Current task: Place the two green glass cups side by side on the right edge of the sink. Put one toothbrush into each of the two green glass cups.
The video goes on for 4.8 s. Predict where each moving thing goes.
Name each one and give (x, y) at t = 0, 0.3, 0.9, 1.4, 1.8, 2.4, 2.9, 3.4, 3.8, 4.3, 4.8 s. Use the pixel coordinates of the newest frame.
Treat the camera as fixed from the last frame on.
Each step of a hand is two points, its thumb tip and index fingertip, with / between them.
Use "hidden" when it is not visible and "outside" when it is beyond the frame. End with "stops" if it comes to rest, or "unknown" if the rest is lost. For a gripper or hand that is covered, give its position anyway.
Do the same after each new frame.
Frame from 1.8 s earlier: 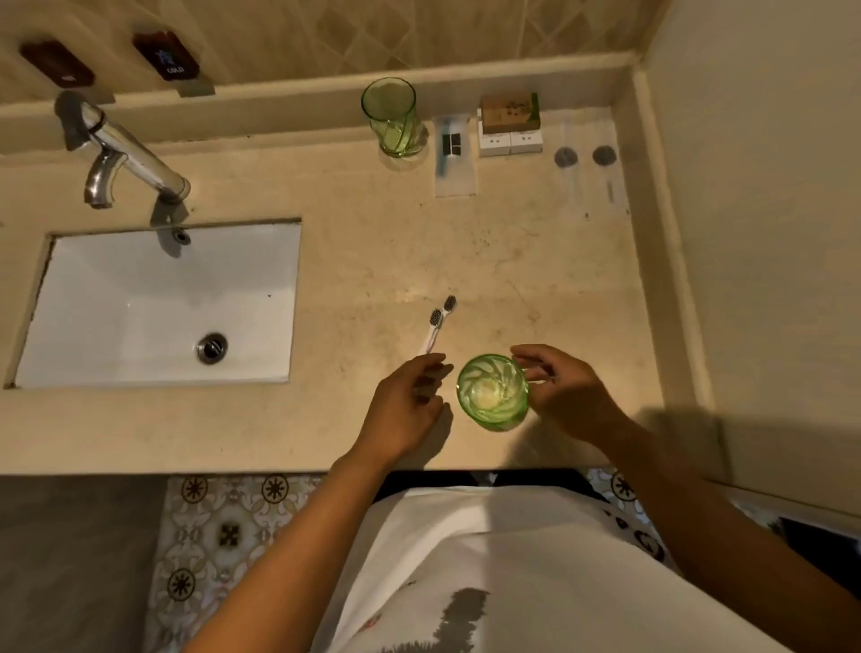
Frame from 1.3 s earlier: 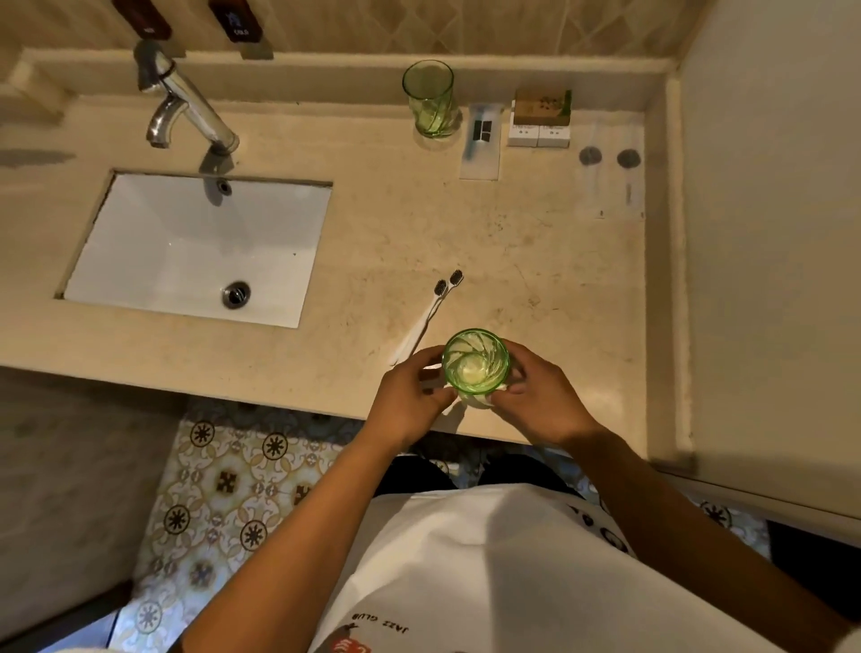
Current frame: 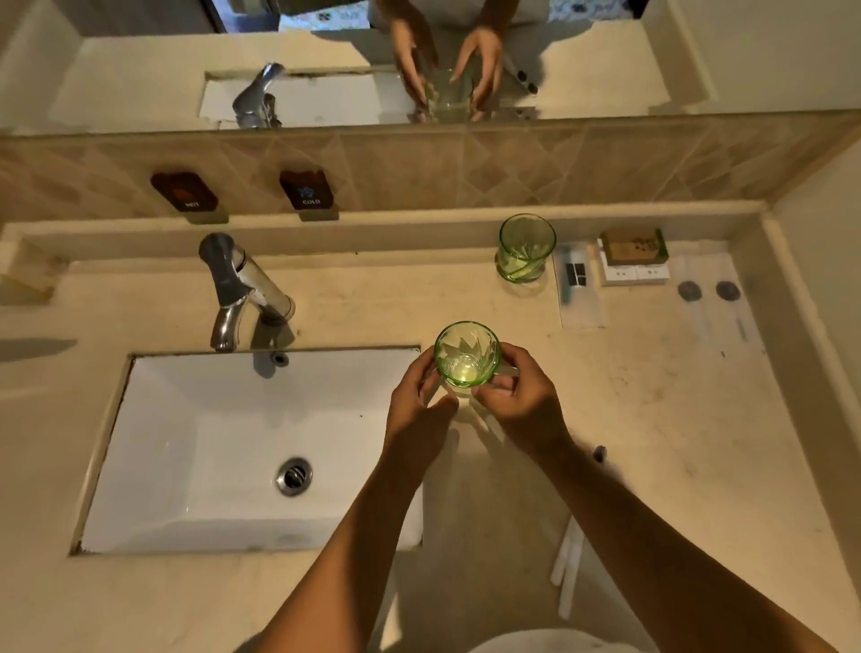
green glass cup: (467, 358) (467, 300) (460, 263) (452, 248) (451, 243) (449, 244) stops
white toothbrush with black bristles: (576, 555) (576, 555) (576, 555) (576, 555) (576, 555) (576, 555) (576, 555) (576, 555) (575, 529) (592, 483) (595, 239)
left hand: (456, 398)/(448, 345) (450, 340)/(454, 287) (440, 290)/(443, 246) (432, 274)/(431, 233) (432, 269)/(426, 231) (433, 269)/(423, 233) (432, 285)/(417, 257) (479, 441)/(491, 422) (484, 472)/(492, 443) (487, 436)/(481, 397) (483, 353)/(458, 327)
right hand: (477, 388)/(495, 349) (468, 330)/(490, 300) (466, 290)/(479, 259) (456, 273)/(467, 243) (454, 265)/(467, 238) (451, 264)/(467, 237) (467, 282)/(479, 257) (582, 449)/(583, 438) (564, 518)/(583, 536) (584, 468)/(588, 480) (590, 236)/(587, 242)

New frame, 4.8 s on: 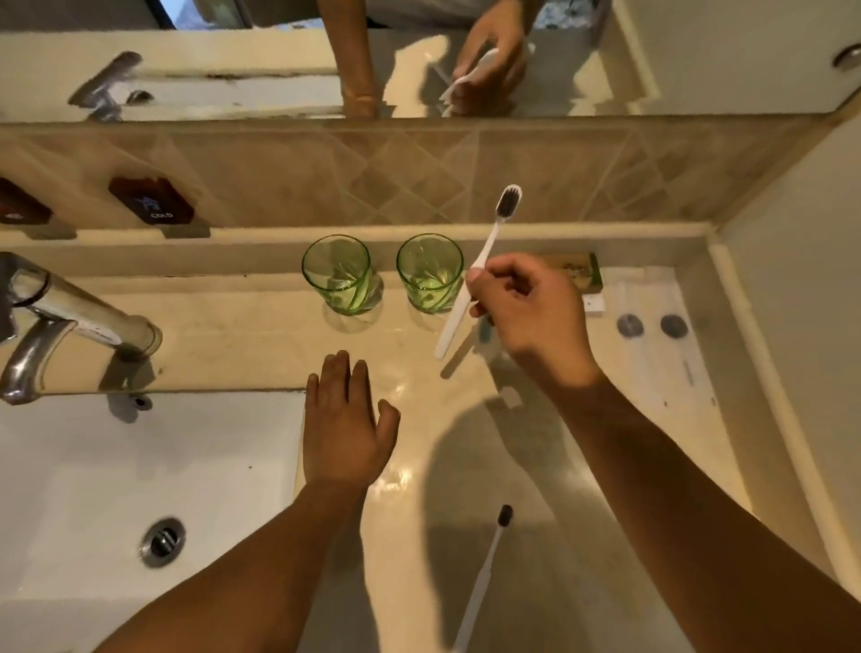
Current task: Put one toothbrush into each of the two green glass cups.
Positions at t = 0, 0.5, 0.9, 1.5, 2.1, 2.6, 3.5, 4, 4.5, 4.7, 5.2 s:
white toothbrush with black bristles: (476, 272) (488, 190) (460, 229) (453, 237) (456, 236) (461, 230) stops
white toothbrush with black bristles: (483, 578) (483, 578) (483, 578) (483, 578) (483, 578) (483, 578) (474, 578) (401, 322) (379, 225) (372, 248) (374, 251)
right hand: (475, 268)/(473, 275) (487, 187)/(490, 186) (461, 219)/(464, 231) (456, 224)/(457, 241) (454, 225)/(457, 245) (479, 288)/(474, 296) (460, 547)/(480, 567) (384, 302)/(389, 307) (358, 207)/(363, 219) (354, 229)/(356, 240) (363, 235)/(358, 247)

